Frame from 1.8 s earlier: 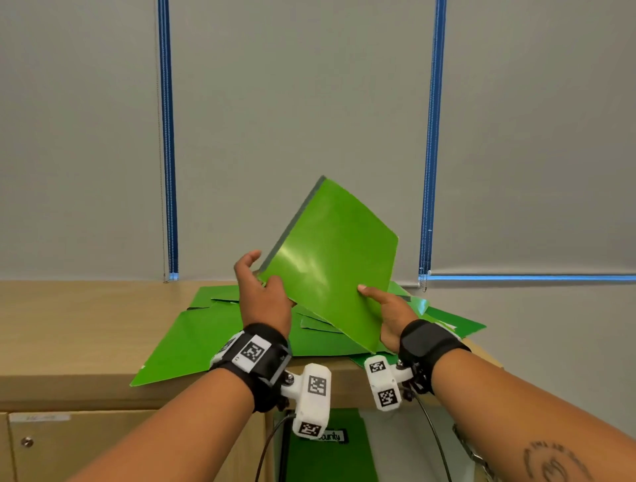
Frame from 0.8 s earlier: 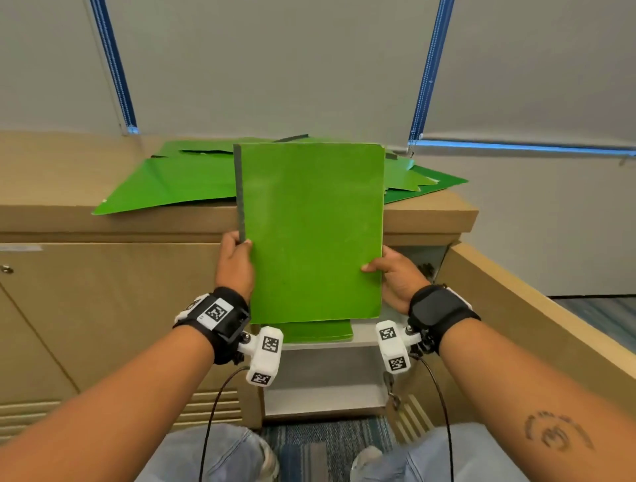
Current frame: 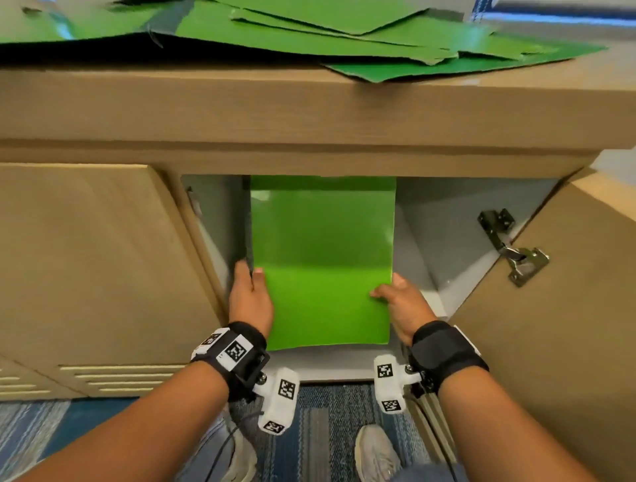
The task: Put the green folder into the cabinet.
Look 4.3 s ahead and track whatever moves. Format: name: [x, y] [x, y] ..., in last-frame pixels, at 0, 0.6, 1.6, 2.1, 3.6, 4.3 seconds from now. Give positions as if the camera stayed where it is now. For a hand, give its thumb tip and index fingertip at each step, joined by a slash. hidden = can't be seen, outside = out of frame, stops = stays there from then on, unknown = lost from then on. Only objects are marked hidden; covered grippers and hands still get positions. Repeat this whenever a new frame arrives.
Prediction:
green folder with grey spine: [321, 260] [314, 251] [301, 261] [290, 250] stops
green folder with dark spine: [333, 10] [333, 10] [333, 10] [333, 10] [310, 23] [299, 92]
left hand: [256, 269]/[252, 268] [324, 308]/[318, 260] [296, 318]/[302, 283] [309, 291]/[306, 233] [272, 57]/[242, 26] [207, 23]/[161, 56]
right hand: [373, 296]/[363, 275] [359, 267]/[361, 246] [339, 273]/[356, 264] [321, 239]/[339, 221] [291, 28]/[353, 35] [398, 100]/[441, 53]

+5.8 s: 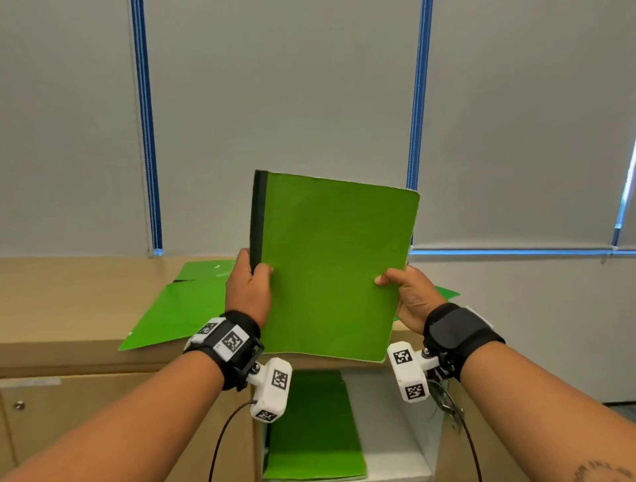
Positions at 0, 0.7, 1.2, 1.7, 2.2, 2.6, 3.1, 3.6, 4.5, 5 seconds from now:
green folder with dark spine: [331, 265] [331, 429] [333, 437] [327, 425] [318, 426] [315, 427] [315, 425] [315, 404] stops
left hand: [265, 265]/[265, 260] [281, 439]/[271, 420] [295, 444]/[282, 426] [321, 439]/[300, 406] outside/[323, 442] outside/[315, 442] outside/[314, 442] [343, 434]/[334, 387] [326, 300]/[307, 287] [323, 314]/[307, 304]
right hand: [372, 283]/[371, 273] [372, 438]/[365, 425] [378, 442]/[371, 420] [368, 442]/[365, 417] [355, 441]/[349, 432] [342, 447]/[345, 426] [345, 438]/[350, 420] [342, 393]/[339, 384] [351, 283]/[361, 279] unknown

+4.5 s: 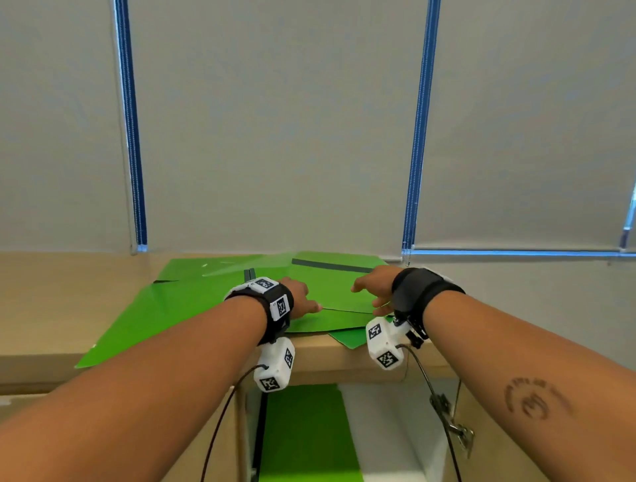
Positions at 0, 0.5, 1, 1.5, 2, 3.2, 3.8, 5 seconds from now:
green folder with dark spine: [333, 283] [338, 287] [336, 293] [318, 221] [300, 166] [316, 448] [327, 444] [309, 434]
left hand: [322, 306]/[301, 290] [318, 322]/[301, 309] [318, 335]/[297, 309] [270, 200]/[218, 162] [219, 177]/[219, 175] [256, 458]/[253, 458] [274, 454]/[274, 446] outside/[312, 459]

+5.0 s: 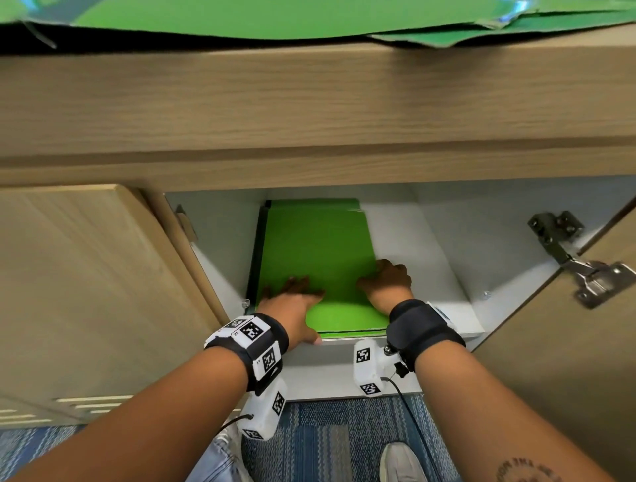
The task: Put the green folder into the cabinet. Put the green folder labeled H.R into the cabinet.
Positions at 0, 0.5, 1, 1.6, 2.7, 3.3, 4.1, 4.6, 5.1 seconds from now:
green folder with dark spine: [316, 268] [301, 293] [301, 293] [301, 293] [301, 293] [301, 293] hidden hidden hidden
green folder with dark spine: [189, 18] [189, 18] [189, 18] outside hidden hidden [348, 281] [347, 266] [338, 269]
left hand: [320, 339]/[324, 288] [345, 310]/[337, 257] [329, 234]/[325, 192] [71, 82]/outside unknown
right hand: [361, 280]/[376, 271] [364, 262]/[363, 247] [328, 107]/[329, 161] outside unknown

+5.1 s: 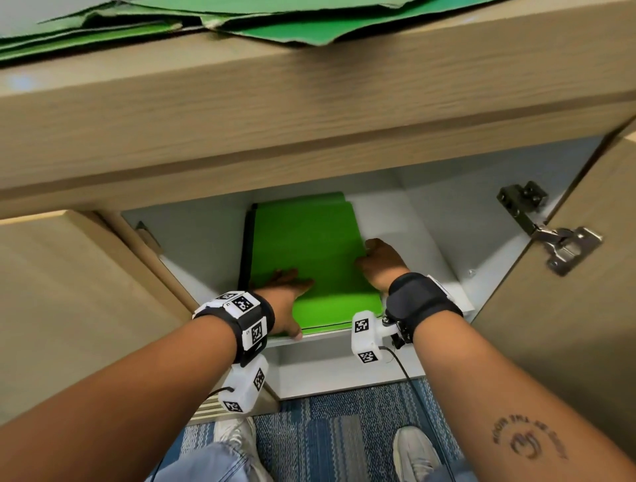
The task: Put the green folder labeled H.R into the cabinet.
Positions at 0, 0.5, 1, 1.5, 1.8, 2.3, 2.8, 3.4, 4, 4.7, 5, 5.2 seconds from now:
green folder with dark spine: [310, 264] [280, 268] hidden hidden hidden hidden hidden hidden hidden hidden hidden hidden
green folder labeled H.R: [288, 6] [288, 6] [288, 6] [288, 6] [288, 6] outside outside outside hidden hidden hidden [250, 429]
left hand: [298, 336]/[312, 278] [310, 331]/[309, 263] [290, 268]/[281, 226] outside [213, 40]/outside [212, 44]/outside [200, 20]/[177, 8] outside unknown
right hand: [358, 264]/[361, 253] [338, 269]/[354, 244] [285, 220]/[290, 224] outside outside outside outside unknown

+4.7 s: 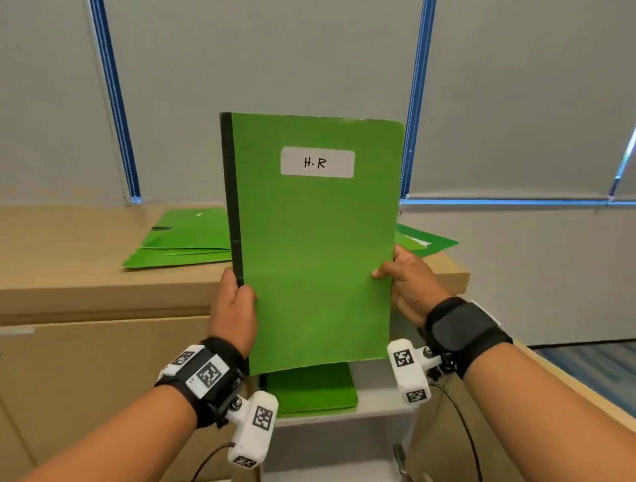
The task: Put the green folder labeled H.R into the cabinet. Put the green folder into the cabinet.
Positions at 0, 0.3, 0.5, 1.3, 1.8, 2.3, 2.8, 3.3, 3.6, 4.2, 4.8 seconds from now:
green folder labeled H.R: [313, 241] [319, 335] [332, 370] [335, 346] [310, 335] [311, 333] [304, 331] stops
green folder with grey spine: hidden hidden [314, 240] [314, 240] [314, 240] [314, 240] [314, 240] [314, 240] [314, 240] [314, 240] [300, 237]
left hand: [251, 290]/[257, 266] [264, 374]/[255, 360] [280, 411]/[267, 397] [300, 371]/[281, 344] [306, 422]/[309, 380] [298, 412]/[305, 391] [304, 399]/[306, 365] [317, 330]/[313, 323] [317, 261]/[313, 256] [306, 261]/[296, 252] [303, 258]/[253, 230]
right hand: [376, 278]/[365, 252] [364, 354]/[354, 333] [367, 381]/[366, 373] [366, 369]/[357, 351] [346, 368]/[337, 353] [335, 373]/[338, 361] [329, 358]/[333, 344] [317, 316]/[314, 323] [331, 240]/[329, 248] [353, 223]/[366, 223] [352, 236]/[357, 233]

